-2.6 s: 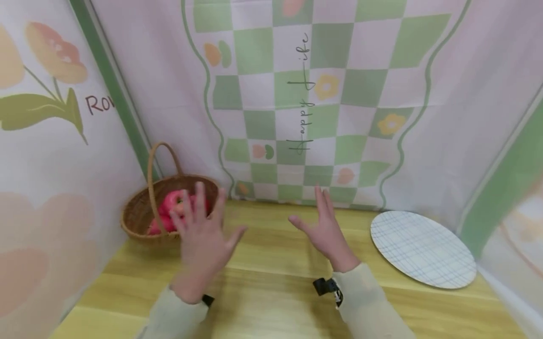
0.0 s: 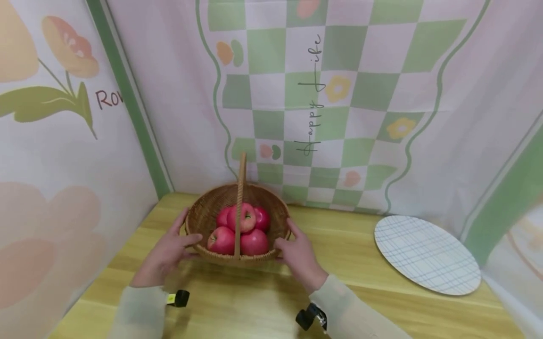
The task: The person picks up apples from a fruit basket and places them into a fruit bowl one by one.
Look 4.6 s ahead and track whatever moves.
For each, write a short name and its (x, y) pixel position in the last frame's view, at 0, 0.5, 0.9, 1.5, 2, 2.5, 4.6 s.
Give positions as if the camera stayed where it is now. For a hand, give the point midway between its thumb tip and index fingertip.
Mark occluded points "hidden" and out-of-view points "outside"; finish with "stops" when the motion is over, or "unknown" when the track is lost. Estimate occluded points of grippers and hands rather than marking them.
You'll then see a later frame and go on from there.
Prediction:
wicker basket with handle: (238, 224) (252, 231) stops
red apple: (242, 218) (242, 218) (242, 218) (256, 219) (257, 219) (285, 216) (402, 221)
left hand: (206, 220) (222, 224) (225, 224) (229, 226) (233, 230) stops
right hand: (294, 230) (307, 234) (293, 207) (265, 216) (266, 216) (297, 213) (431, 196)

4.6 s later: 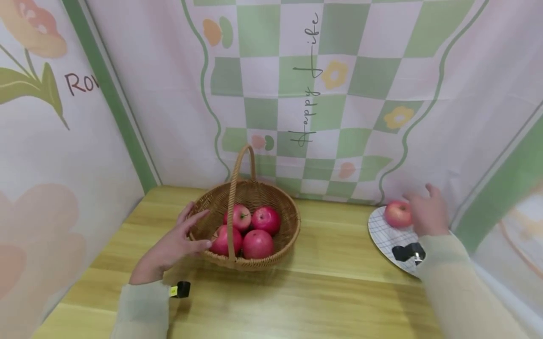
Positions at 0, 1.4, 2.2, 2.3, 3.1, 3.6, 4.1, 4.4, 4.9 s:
red apple: (225, 240) (225, 240) (228, 242) (228, 242) (236, 225) (254, 215) (281, 212) (302, 214) (389, 235)
left hand: (221, 226) (232, 225) stops
right hand: (426, 187) (243, 225) (237, 241) (237, 243) (247, 224) (260, 212) (287, 209) (313, 211) (397, 229)

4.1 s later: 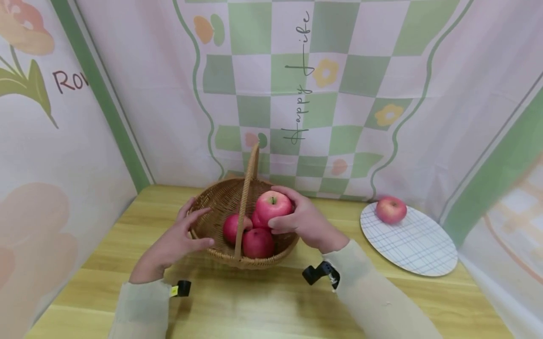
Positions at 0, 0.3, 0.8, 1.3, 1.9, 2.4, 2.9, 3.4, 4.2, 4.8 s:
red apple: (274, 208) (295, 210) (380, 230) (430, 230) (428, 221) stops
right hand: (280, 206) (306, 207) (387, 224) (431, 225) (445, 218) (456, 215) (405, 179) (313, 181) (252, 218) (250, 233)

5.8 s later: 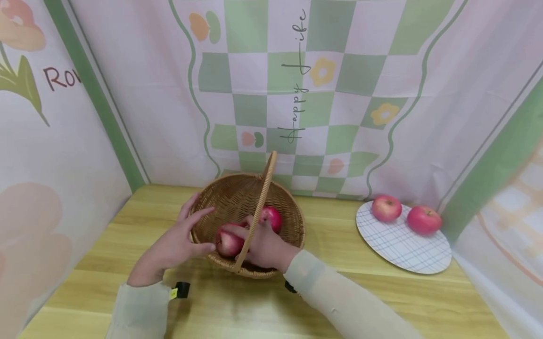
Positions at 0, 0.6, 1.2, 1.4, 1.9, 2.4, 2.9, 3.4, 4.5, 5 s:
red apple: (230, 240) (230, 239) (270, 201) (280, 206) (317, 206) (376, 215) (394, 231) (381, 229) stops
right hand: (241, 242) (239, 236) (284, 198) (295, 200) (330, 201) (387, 208) (405, 224) (397, 223) (327, 202) (266, 236)

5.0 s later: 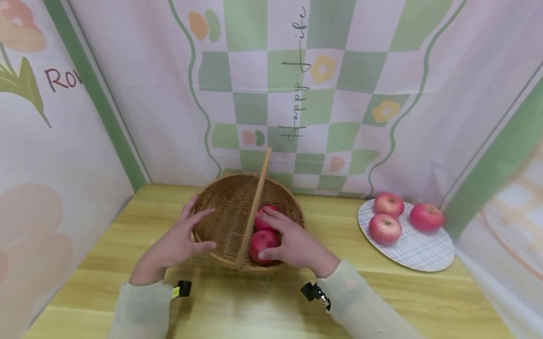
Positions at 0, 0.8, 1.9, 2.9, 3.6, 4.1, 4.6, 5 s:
red apple: (264, 247) (266, 253) (279, 227) (295, 222) (390, 227) (452, 239) (438, 244) (439, 242)
right hand: (268, 234) (273, 255) (288, 217) (303, 220) (396, 221) (455, 231) (447, 237) (450, 237)

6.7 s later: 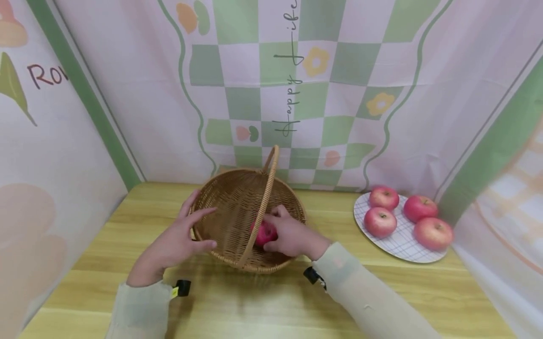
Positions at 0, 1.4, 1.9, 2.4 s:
red apple: (266, 234) (270, 221) (274, 215) (290, 206)
right hand: (271, 230) (275, 225) (280, 216) (298, 205)

